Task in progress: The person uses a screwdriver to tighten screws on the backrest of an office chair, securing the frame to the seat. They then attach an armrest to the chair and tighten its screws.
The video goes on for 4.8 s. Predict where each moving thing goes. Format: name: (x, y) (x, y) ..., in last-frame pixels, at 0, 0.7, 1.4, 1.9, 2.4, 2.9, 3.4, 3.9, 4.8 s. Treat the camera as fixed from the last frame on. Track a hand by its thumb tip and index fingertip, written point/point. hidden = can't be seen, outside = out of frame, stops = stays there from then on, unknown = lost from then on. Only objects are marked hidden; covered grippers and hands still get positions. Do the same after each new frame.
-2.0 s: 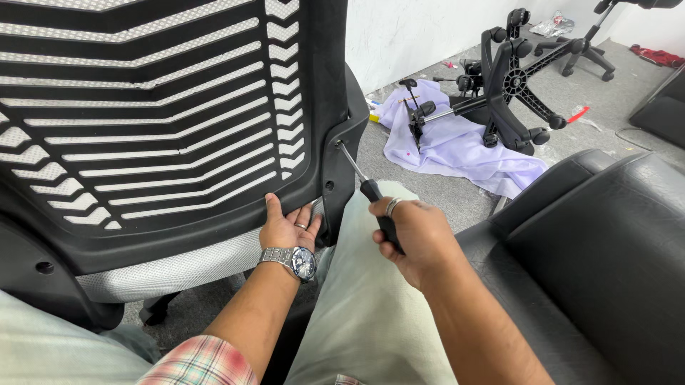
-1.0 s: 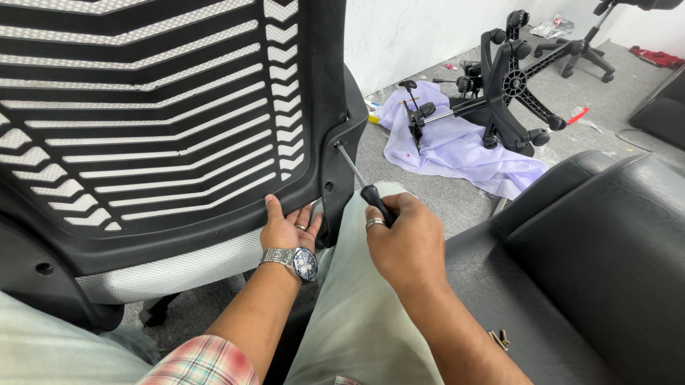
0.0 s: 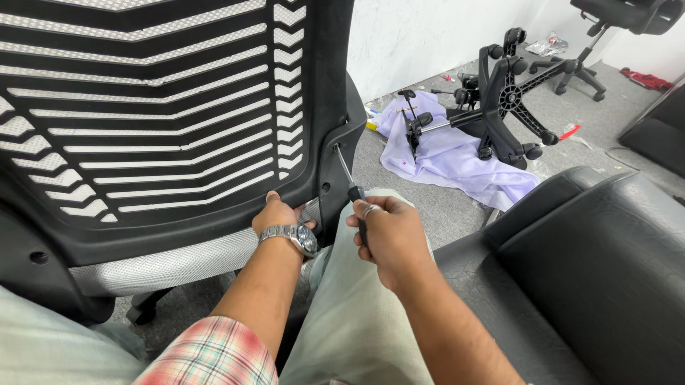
left hand: (269, 192)/(281, 203) (269, 189)/(279, 203) (343, 173)/(365, 198) (346, 173)/(357, 186) (353, 170)/(363, 184) (354, 169)/(366, 185) (354, 168)/(367, 184) (354, 168)/(364, 183) (353, 160)/(363, 176)
right hand: (359, 205)/(356, 205) (356, 201)/(355, 208) (366, 198)/(350, 211) (377, 165)/(384, 176) (339, 126)/(334, 86) (332, 127)/(330, 96) (331, 113)/(331, 94) (331, 106)/(328, 94) (384, 204)/(380, 196)

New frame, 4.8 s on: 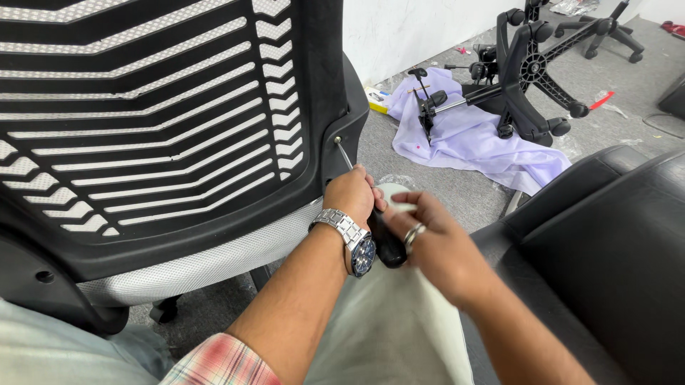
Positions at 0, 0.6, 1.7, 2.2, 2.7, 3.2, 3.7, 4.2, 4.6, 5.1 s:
black-handled screwdriver: (369, 200) (369, 197) (368, 185) (371, 182) (374, 182) (375, 182) (378, 179) (372, 184) (371, 180) (372, 179)
left hand: (360, 158)/(370, 175) (356, 164)/(378, 174) (354, 154)/(372, 162) (356, 151)/(375, 158) (355, 148)/(370, 157) (356, 146)/(369, 155) (356, 145)/(368, 156) (355, 144)/(367, 155) stops
right hand: (391, 208)/(388, 197) (383, 223)/(387, 209) (363, 206)/(387, 191) (393, 196)/(388, 196) (397, 188)/(386, 192) (400, 191)/(386, 195) (403, 180)/(386, 187) (396, 190)/(380, 195) (381, 199)/(388, 188) (382, 196)/(388, 187)

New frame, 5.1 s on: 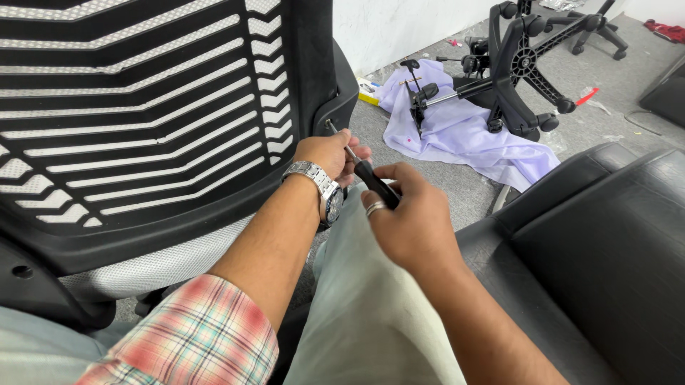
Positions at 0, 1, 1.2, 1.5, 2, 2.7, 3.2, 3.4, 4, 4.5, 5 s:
black-handled screwdriver: (364, 171) (362, 174) (363, 175) (364, 171) (363, 172) (360, 175) (359, 175) (360, 177) (374, 188) (381, 191) (373, 179)
black slatted chair backrest with white mesh: (151, 109) (151, 109) (151, 109) (151, 109) (151, 109) (144, 110) (134, 106) (133, 103) (136, 117) (127, 132) (140, 118)
left hand: (345, 132)/(357, 142) (341, 129)/(351, 141) (342, 127)/(352, 139) (342, 124)/(351, 137) (324, 128)/(336, 142) (256, 170)/(265, 189) (232, 189)/(267, 191) (231, 191)/(265, 195) (239, 201)/(276, 208) (241, 210)/(278, 219) (257, 187)/(282, 198)
right hand: (375, 188)/(380, 180) (370, 207)/(389, 187) (378, 188)/(374, 193) (374, 206)/(391, 194) (369, 195)/(377, 192) (381, 180)/(368, 190) (383, 180)/(370, 178) (381, 184)/(370, 180) (397, 196)/(385, 193) (404, 195)/(393, 191) (393, 184)/(383, 183)

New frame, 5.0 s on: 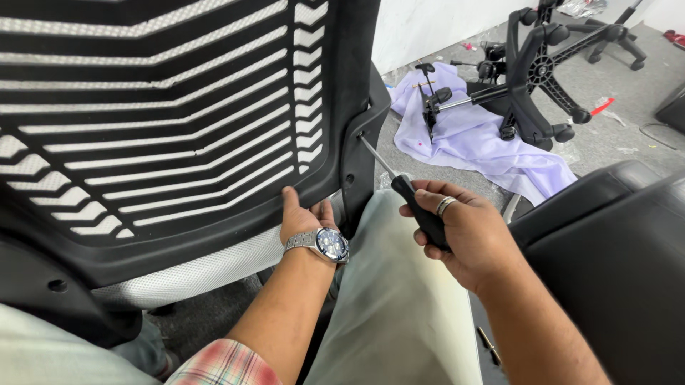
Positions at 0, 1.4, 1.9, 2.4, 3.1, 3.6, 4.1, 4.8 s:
black-handled screwdriver: (402, 186) (393, 153) (391, 149) (385, 151) (381, 143) (379, 148) (380, 147) (416, 169)
black slatted chair backrest with white mesh: (187, 120) (200, 118) (202, 117) (196, 115) (194, 113) (174, 95) (175, 92) (173, 87)
left hand: (281, 188)/(303, 200) (285, 171)/(300, 172) (284, 171)/(297, 172) (278, 169)/(289, 168) (271, 169)/(285, 164) (272, 137)/(276, 130) stops
right hand: (424, 193)/(412, 190) (408, 159)/(401, 155) (397, 167)/(403, 147) (404, 153)/(394, 162) (388, 162)/(394, 148) (384, 166)/(389, 151) (384, 163)/(389, 151) (423, 186)/(423, 174)

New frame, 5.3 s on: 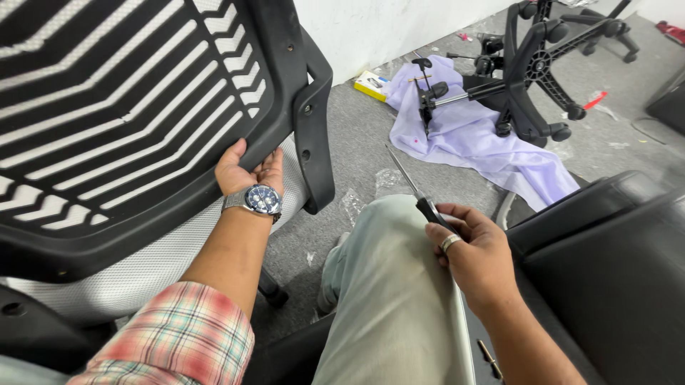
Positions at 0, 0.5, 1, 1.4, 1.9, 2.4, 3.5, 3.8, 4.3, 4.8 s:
black-handled screwdriver: (425, 206) (384, 198) (374, 196) (387, 195) (482, 250) (500, 316) hidden hidden hidden hidden
black slatted chair backrest with white mesh: (116, 86) (106, 86) (112, 86) (123, 83) (123, 83) (123, 83) (123, 83) (123, 83) (115, 70) (85, 26)
left hand: (238, 140)/(250, 135) (221, 153)/(238, 156) (230, 162)/(248, 187) (330, 166)/(350, 171) (471, 195)/(474, 206) (505, 255)/(490, 272) (348, 164)/(362, 176) (247, 180)/(263, 190) (188, 217)/(200, 233) (112, 208)/(124, 217)
right hand: (431, 228)/(434, 211) (392, 221)/(393, 200) (383, 219)/(385, 199) (399, 214)/(394, 197) (497, 274)/(482, 252) (507, 329)/(500, 317) (419, 202)/(434, 188) (326, 133)/(332, 125) (273, 120)/(284, 142) (289, 129)/(266, 142)

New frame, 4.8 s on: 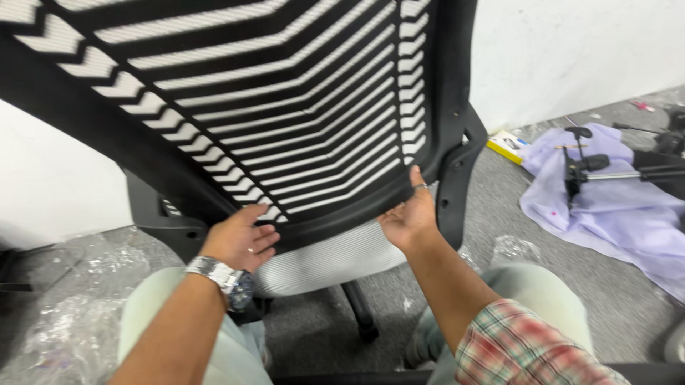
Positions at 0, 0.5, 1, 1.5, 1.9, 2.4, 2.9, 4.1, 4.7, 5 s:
black slatted chair backrest with white mesh: (284, 70) (300, 68) (303, 86) (317, 90) (331, 97) (332, 99) (329, 104) (315, 126) (305, 120) (304, 117)
left hand: (263, 206)/(265, 214) (297, 203)/(303, 219) (295, 178)/(289, 201) (296, 100)/(303, 113) (310, 2)/(337, 23) (324, 19)/(346, 23) (348, 91)/(357, 95) (381, 199)/(390, 224) (370, 195)/(386, 216) (371, 196)/(386, 216)
right hand: (414, 168)/(386, 174) (425, 157)/(397, 173) (416, 156)/(397, 177) (414, 172)/(389, 195) (417, 184)/(388, 191) (406, 194)/(391, 216) (404, 205)/(388, 235) (463, 164)/(468, 143) (441, 160)/(460, 135) (444, 134)/(455, 132)

